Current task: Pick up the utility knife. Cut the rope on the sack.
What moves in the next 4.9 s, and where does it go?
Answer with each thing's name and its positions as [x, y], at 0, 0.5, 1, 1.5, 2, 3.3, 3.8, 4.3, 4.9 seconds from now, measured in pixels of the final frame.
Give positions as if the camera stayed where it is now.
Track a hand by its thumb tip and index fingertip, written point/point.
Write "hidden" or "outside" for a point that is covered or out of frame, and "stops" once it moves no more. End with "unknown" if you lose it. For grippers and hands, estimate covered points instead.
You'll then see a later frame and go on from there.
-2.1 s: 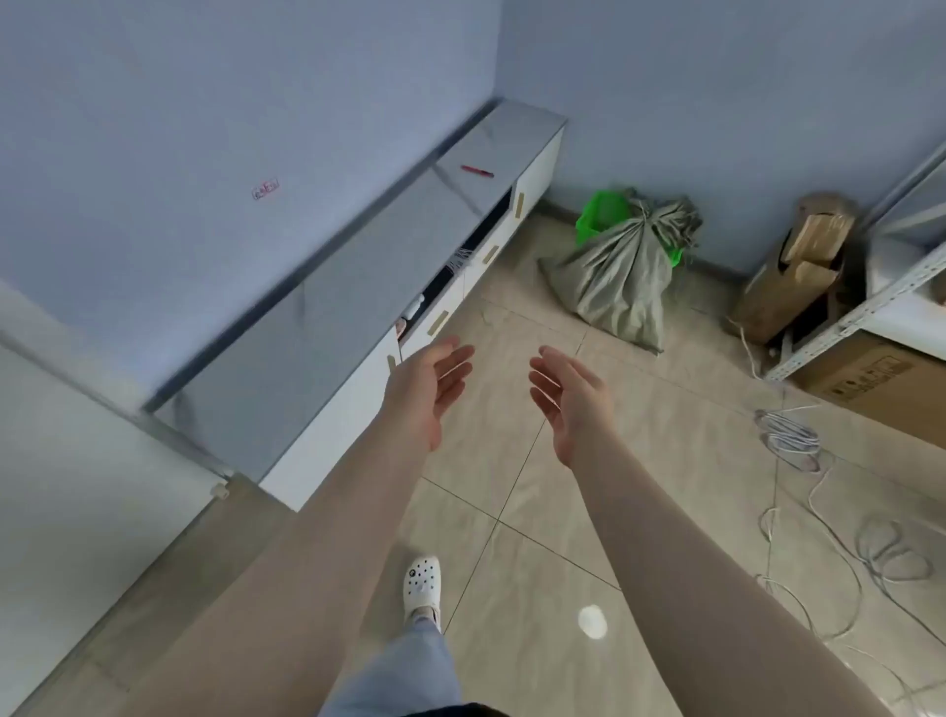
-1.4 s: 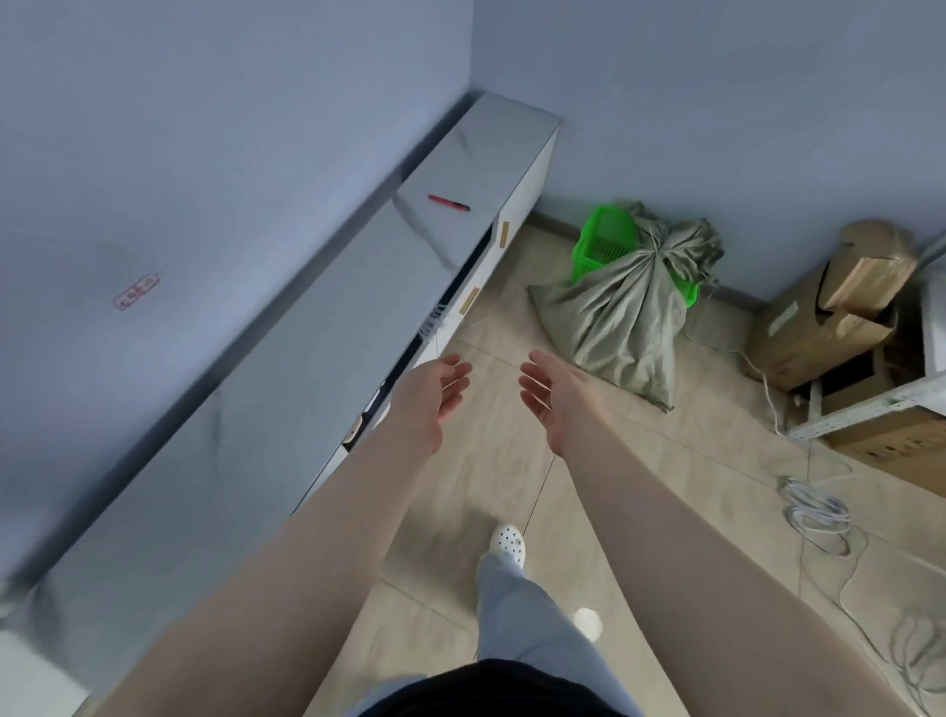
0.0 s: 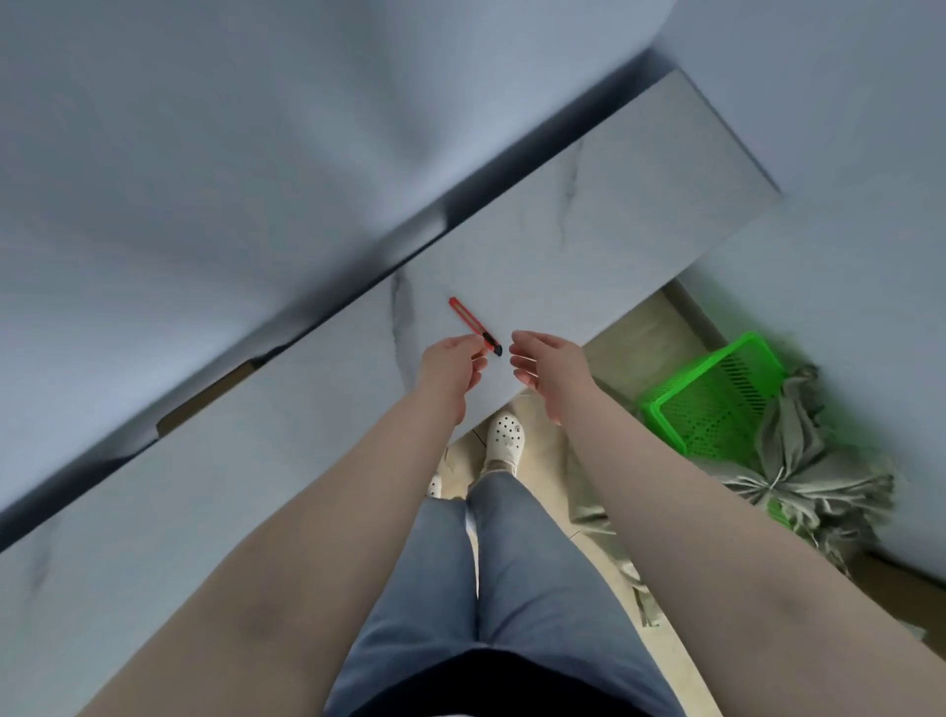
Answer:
red utility knife: [475, 325] [473, 323] [513, 324] [654, 453] [745, 600] [797, 589] [818, 612] [807, 618] [783, 670]
gray-green woven sack: [746, 495] [746, 495] [746, 495] [746, 495] [746, 495] [705, 499] [713, 532] [715, 555] [671, 564]
white zip tie: hidden hidden hidden [777, 496] [777, 496] [777, 496] [786, 555] [762, 614] [753, 614]
left hand: [479, 343]/[483, 342] [480, 340]/[481, 336] [497, 338]/[502, 337] [651, 457]/[661, 471] [741, 602]/[736, 604] [787, 513]/[761, 479] [781, 555]/[762, 559] [761, 641]/[756, 617] [739, 635]/[738, 624]
right hand: [513, 337]/[512, 339] [485, 334]/[491, 331] [509, 356]/[510, 347] [638, 476]/[635, 476] [751, 624]/[741, 638] [801, 599]/[794, 592] [815, 630]/[815, 626] [790, 609]/[782, 623] [780, 685]/[762, 684]

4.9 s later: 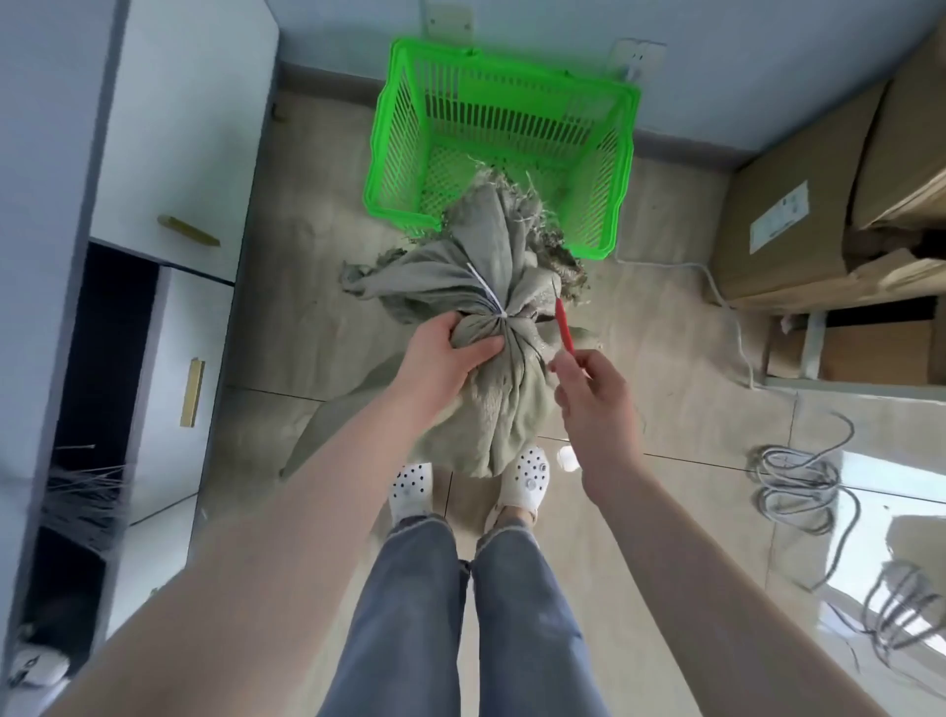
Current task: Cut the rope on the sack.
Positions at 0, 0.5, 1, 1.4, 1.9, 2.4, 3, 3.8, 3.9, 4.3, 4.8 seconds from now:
red utility knife: [565, 333] [572, 290] [621, 329] [567, 356] [556, 342] [548, 337] [548, 339] [549, 337] [547, 337] [538, 331] [529, 326]
gray-green woven sack: [476, 340] [485, 320] [495, 314] [494, 310] [491, 303] [499, 312] [495, 306] [494, 310] [492, 310] [488, 310] [481, 304]
white zip tie: [497, 305] [552, 305] [550, 296] [549, 301] [545, 296] [539, 294] [535, 291] [529, 289] [528, 289] [523, 291] [518, 288]
left hand: [502, 342]/[492, 331] [525, 340]/[507, 346] [528, 315]/[524, 326] [529, 317]/[521, 329] [519, 312]/[513, 324] [511, 304]/[518, 318] [505, 302]/[516, 324] [498, 303]/[522, 320] [496, 302]/[519, 323] [497, 311]/[520, 331] [509, 325]/[510, 323]
right hand: [563, 352]/[553, 371] [527, 310]/[538, 318] [623, 352]/[591, 357] [590, 373]/[559, 399] [581, 360]/[550, 386] [568, 356]/[540, 381] [562, 360]/[534, 384] [565, 361]/[549, 380] [565, 359]/[552, 381] [557, 355]/[535, 383] [553, 344]/[536, 374]

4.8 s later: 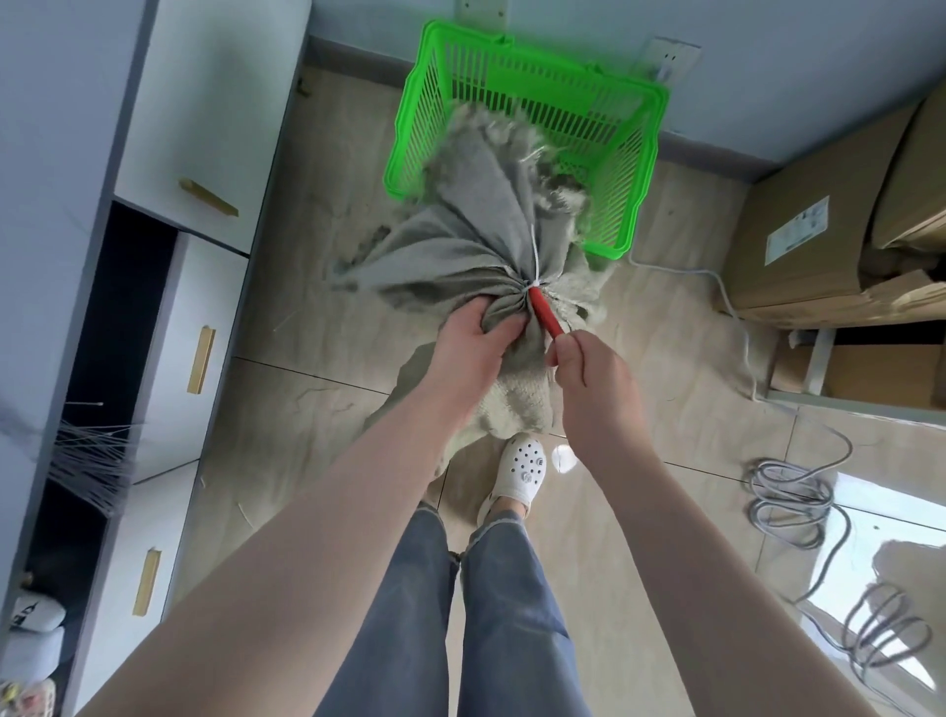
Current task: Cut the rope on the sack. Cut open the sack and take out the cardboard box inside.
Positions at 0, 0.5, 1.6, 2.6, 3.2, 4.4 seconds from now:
red utility knife: [545, 316] [551, 312] [570, 313] [569, 327] [568, 324] [595, 276]
gray-green woven sack: [495, 293] [486, 302] [471, 325] [505, 297] [482, 317] [488, 257]
white zip tie: [537, 278] [540, 279] [563, 276] [563, 283] [570, 291] hidden
left hand: [525, 314]/[527, 312] [518, 303]/[514, 323] [540, 325]/[542, 338] [538, 309]/[539, 316] [551, 329]/[537, 351] [437, 275]/[439, 295]
right hand: [567, 335]/[549, 364] [569, 323]/[578, 352] [589, 326]/[575, 359] [577, 350]/[561, 378] [573, 349]/[557, 375] [536, 315]/[569, 307]

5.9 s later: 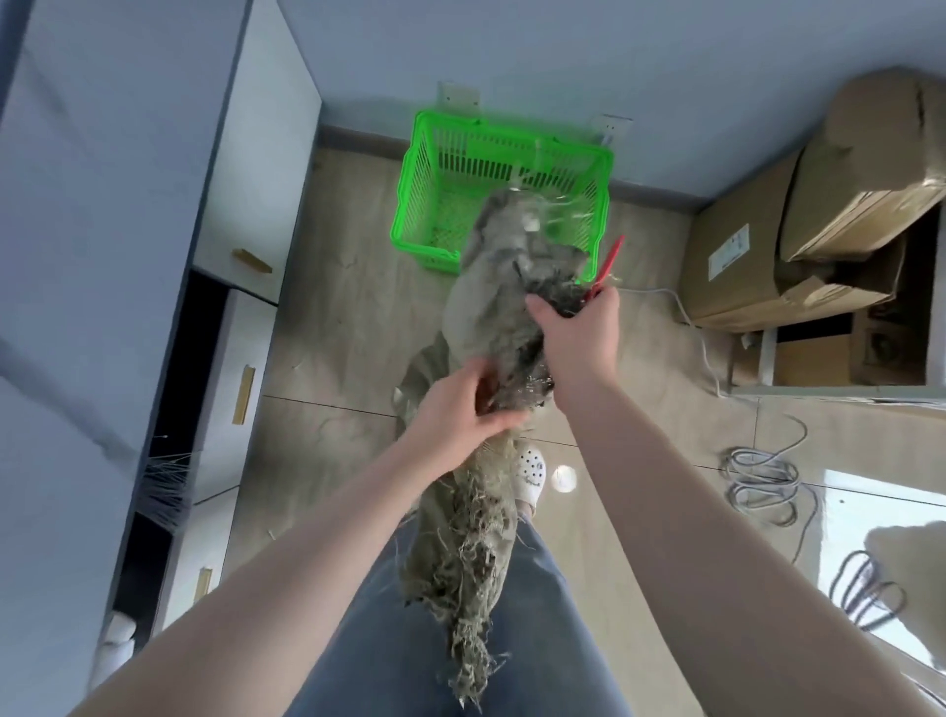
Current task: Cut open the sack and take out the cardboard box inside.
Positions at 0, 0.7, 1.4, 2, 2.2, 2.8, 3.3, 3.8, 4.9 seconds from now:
red utility knife: [605, 272] [579, 291] [594, 274] [584, 261] [572, 262] [609, 269] [627, 257] [618, 252] [548, 277]
gray-green woven sack: [488, 399] [461, 412] [458, 410] [464, 413] [463, 418] [470, 417] [475, 414] [476, 415] [475, 404]
left hand: [527, 415]/[501, 376] [476, 299]/[488, 308] [449, 283]/[471, 296] [487, 261]/[448, 266] [529, 307]/[509, 253] [478, 293]/[488, 287] [501, 308]/[502, 290] [470, 291]/[500, 273] [471, 264]/[468, 274]
right hand: [528, 292]/[572, 289] [513, 306]/[545, 308] [519, 307]/[563, 296] [527, 312]/[562, 290] [522, 316]/[551, 294] [541, 258]/[568, 283] [566, 294]/[600, 280] [559, 273]/[590, 280] [565, 299]/[551, 347]

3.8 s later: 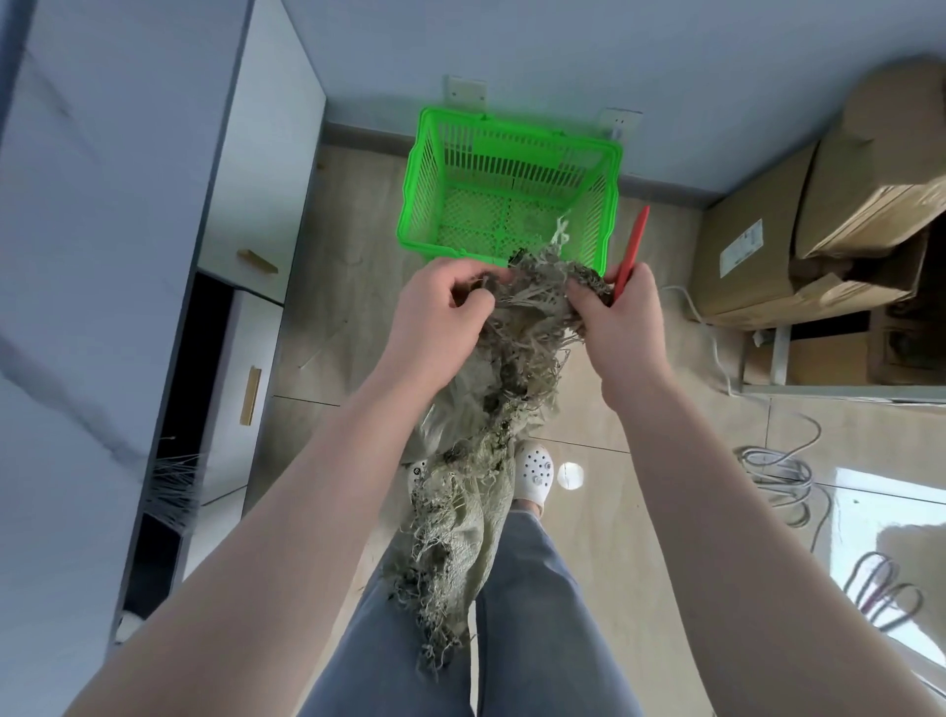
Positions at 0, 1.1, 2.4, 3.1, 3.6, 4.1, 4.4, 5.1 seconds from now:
red utility knife: [631, 253] [560, 280] [548, 282] [557, 312] [660, 237] [605, 289] [627, 273] [622, 259]
gray-green woven sack: [485, 421] [483, 410] [487, 438] [483, 426] [492, 417] [495, 398] [493, 387] [504, 392]
left hand: [478, 294]/[509, 276] [480, 266]/[476, 277] [518, 292]/[524, 300] [484, 287]/[494, 289] [445, 317]/[444, 337] [478, 254]/[491, 265] [491, 253]/[440, 263] [509, 289]/[511, 281]
right hand: [570, 275]/[602, 282] [577, 303]/[563, 353] [562, 295]/[553, 342] [572, 329]/[565, 377] [645, 283]/[621, 328] [531, 308]/[573, 314] [554, 289]/[594, 295] [532, 283]/[579, 283]

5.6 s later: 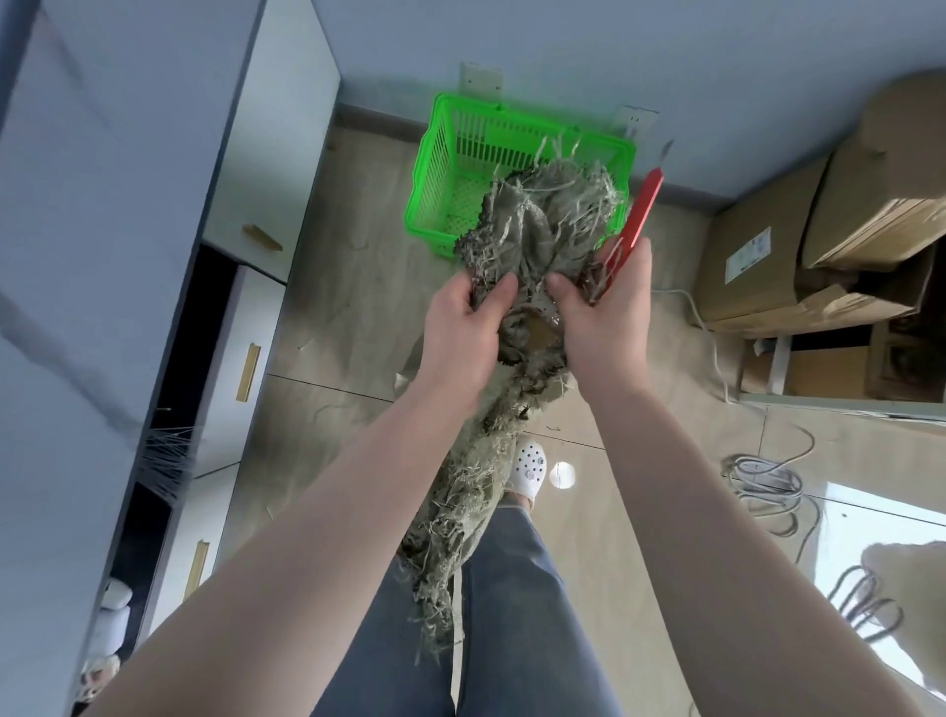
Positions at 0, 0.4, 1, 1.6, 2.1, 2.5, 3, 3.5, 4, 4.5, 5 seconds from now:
red utility knife: [633, 226] [653, 243] [530, 351] [520, 331] [508, 326] [528, 316] [524, 310] [538, 300] [547, 283] [555, 287] [602, 256]
gray-green woven sack: [506, 384] [496, 374] [486, 376] [482, 381] [478, 371] [484, 371] [494, 379] [510, 400] [516, 410] [507, 397] [502, 378]
left hand: [513, 275]/[511, 276] [500, 286]/[507, 278] [496, 307]/[493, 295] [491, 311]/[486, 302] [484, 309]/[480, 295] [491, 275]/[490, 280] [490, 285]/[501, 293] [514, 297]/[536, 313] [519, 285]/[528, 296] [522, 270]/[525, 285] [496, 278]/[507, 283]
right hand: [552, 272]/[592, 245] [620, 261]/[616, 300] [548, 361]/[536, 402] [535, 339]/[540, 382] [527, 335]/[534, 376] [542, 333]/[544, 381] [535, 324]/[542, 369] [545, 315]/[545, 351] [559, 293]/[561, 331] [567, 295]/[563, 334] [566, 266]/[585, 298]

